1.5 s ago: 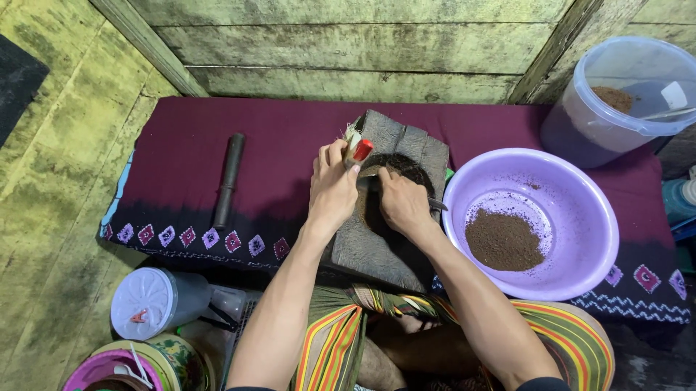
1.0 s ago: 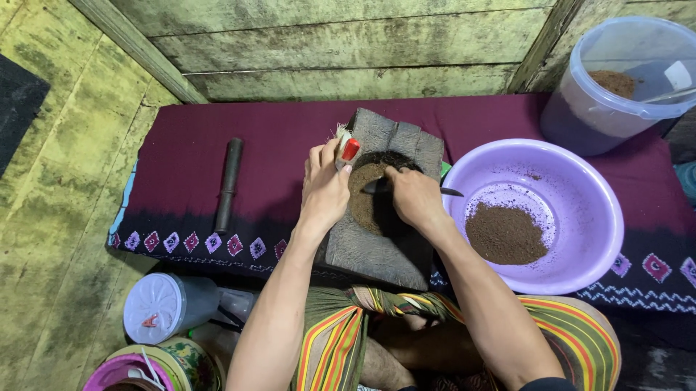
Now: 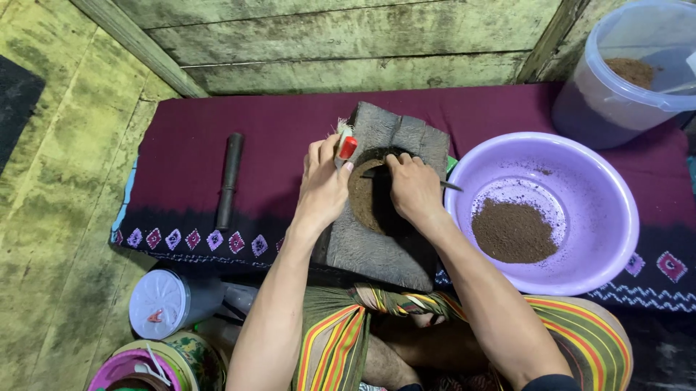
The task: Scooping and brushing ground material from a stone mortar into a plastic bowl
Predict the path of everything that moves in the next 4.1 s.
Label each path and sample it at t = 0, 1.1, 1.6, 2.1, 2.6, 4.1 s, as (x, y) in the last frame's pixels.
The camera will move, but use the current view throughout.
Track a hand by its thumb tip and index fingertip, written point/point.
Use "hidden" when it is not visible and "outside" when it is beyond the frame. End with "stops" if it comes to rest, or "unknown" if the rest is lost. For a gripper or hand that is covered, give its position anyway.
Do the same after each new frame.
metal spoon: (409, 178) (403, 188) (422, 188) (412, 205) (396, 192) (396, 196)
right hand: (400, 174)/(392, 163) (386, 185)/(371, 179) (410, 175)/(403, 173) (394, 198)/(382, 200) (386, 189)/(376, 178) (381, 193)/(370, 182)

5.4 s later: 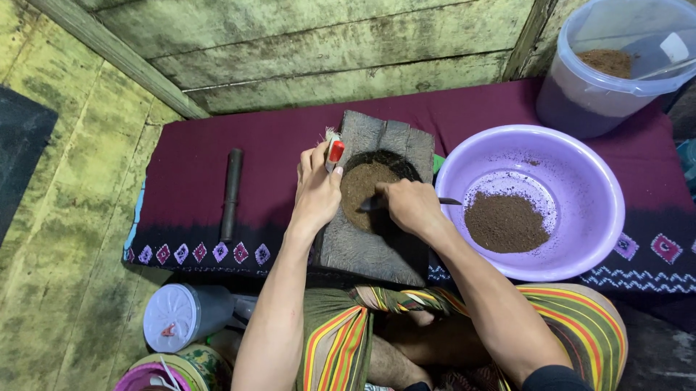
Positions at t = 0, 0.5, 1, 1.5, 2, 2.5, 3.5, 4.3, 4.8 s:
metal spoon: (407, 202) (413, 209) (408, 214) (401, 211) (402, 211) (403, 214) stops
right hand: (392, 194)/(387, 206) (399, 206)/(397, 215) (393, 207)/(393, 220) (387, 203)/(376, 213) (388, 203)/(374, 202) (387, 209)/(382, 218) (395, 207)/(377, 201) (390, 213)/(383, 222) (395, 210)/(380, 209)

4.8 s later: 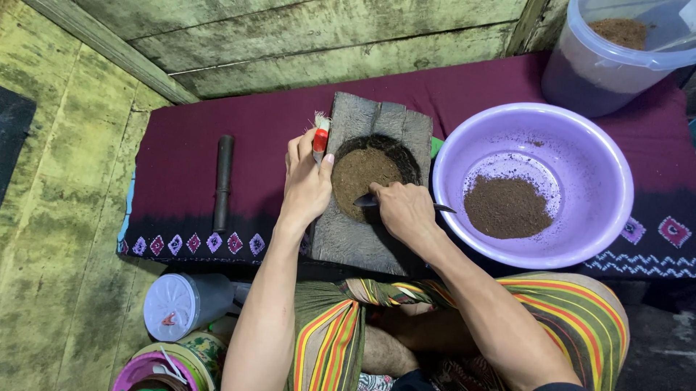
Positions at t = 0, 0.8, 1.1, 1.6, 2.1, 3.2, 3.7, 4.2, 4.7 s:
metal spoon: (401, 203) (399, 200) (395, 195) (390, 178) (400, 202) (392, 201) (406, 213) (398, 216) (386, 212)
right hand: (390, 195)/(375, 193) (386, 190)/(368, 192) (380, 184)/(358, 180) (379, 167)/(365, 167) (383, 199)/(380, 211) (373, 185)/(361, 193) (387, 206)/(375, 210) (379, 211)/(368, 219) (367, 198)/(351, 195)

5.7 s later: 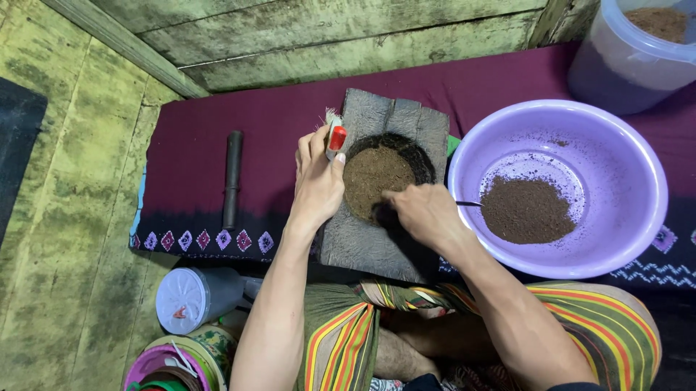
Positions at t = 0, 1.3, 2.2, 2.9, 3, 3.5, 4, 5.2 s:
paintbrush with red-tipped wooden handle: (335, 137) (350, 169) (369, 187) (410, 197) (400, 182) (400, 178) (382, 174) (335, 159)
metal spoon: (424, 206) (463, 166) (452, 195) (436, 168) (448, 166) (548, 177) (554, 173) (434, 184)
left hand: (340, 156)/(330, 128) (352, 189)/(363, 167) (367, 212)/(353, 212) (391, 225)/(397, 202) (385, 210)/(387, 190) (386, 205)/(385, 186) (376, 200)/(371, 182) (345, 179)/(340, 173)
right hand: (406, 198)/(393, 202) (441, 160)/(445, 164) (427, 203)/(429, 203) (428, 177)/(439, 168) (439, 176)/(446, 176) (540, 182)/(547, 178) (558, 179)/(550, 167) (414, 183)/(411, 187)

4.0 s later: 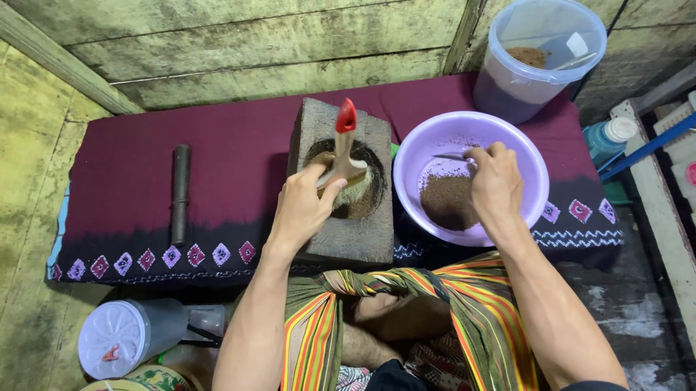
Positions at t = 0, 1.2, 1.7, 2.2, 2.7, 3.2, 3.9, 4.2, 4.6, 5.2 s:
paintbrush with red-tipped wooden handle: (344, 161) (305, 146) (306, 143) (299, 142) (298, 143) (298, 144) (307, 153) (311, 156) (308, 160) (355, 196)
metal spoon: (469, 160) (380, 182) (381, 167) (379, 157) (378, 159) (378, 155) (382, 185) (383, 196) (381, 203) hidden
left hand: (341, 181)/(334, 170) (315, 161)/(309, 160) (319, 162)/(310, 160) (310, 160)/(304, 150) (311, 158)/(305, 148) (308, 159)/(302, 151) (317, 165)/(310, 167) (319, 169)/(313, 164) (315, 179)/(309, 171) (341, 213)/(348, 201)
right hand: (472, 163)/(465, 156) (364, 183)/(361, 188) (382, 172)/(366, 163) (388, 164)/(372, 152) (383, 162)/(371, 156) (386, 159)/(372, 152) (369, 189)/(371, 189) (371, 202)/(374, 205) (377, 207)/(382, 206) (374, 187)/(377, 182)

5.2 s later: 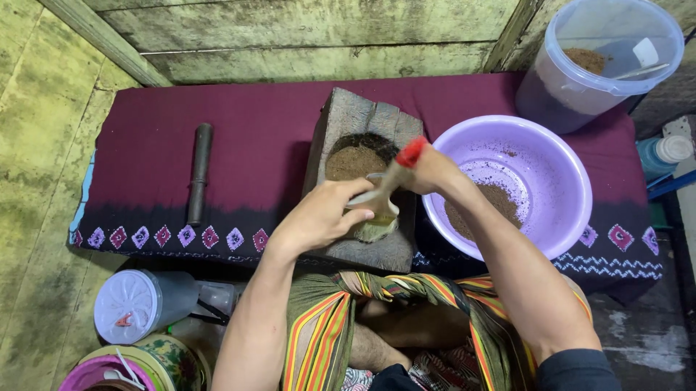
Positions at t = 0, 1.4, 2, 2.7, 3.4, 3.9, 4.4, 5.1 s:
paintbrush with red-tipped wooden handle: (385, 193) (400, 154) (402, 160) (375, 148) (350, 141) (339, 132) (345, 130) (351, 137)
metal spoon: hidden (541, 178) (532, 179) (467, 160) (433, 190) (428, 213) (420, 215) (408, 213)
left hand: (369, 210)/(376, 197) (392, 174)/(390, 152) (396, 179)/(398, 160) (371, 173)/(363, 152) (355, 159)/(343, 140) (346, 145)/(341, 143) (353, 143)/(344, 142) (356, 150)/(348, 147)
right hand: (400, 180)/(403, 175) (541, 167)/(548, 172) (537, 168)/(531, 168) (472, 164)/(465, 159) (412, 182)/(406, 183) (417, 197)/(407, 198) (410, 201)/(403, 202) (397, 208)/(400, 212)

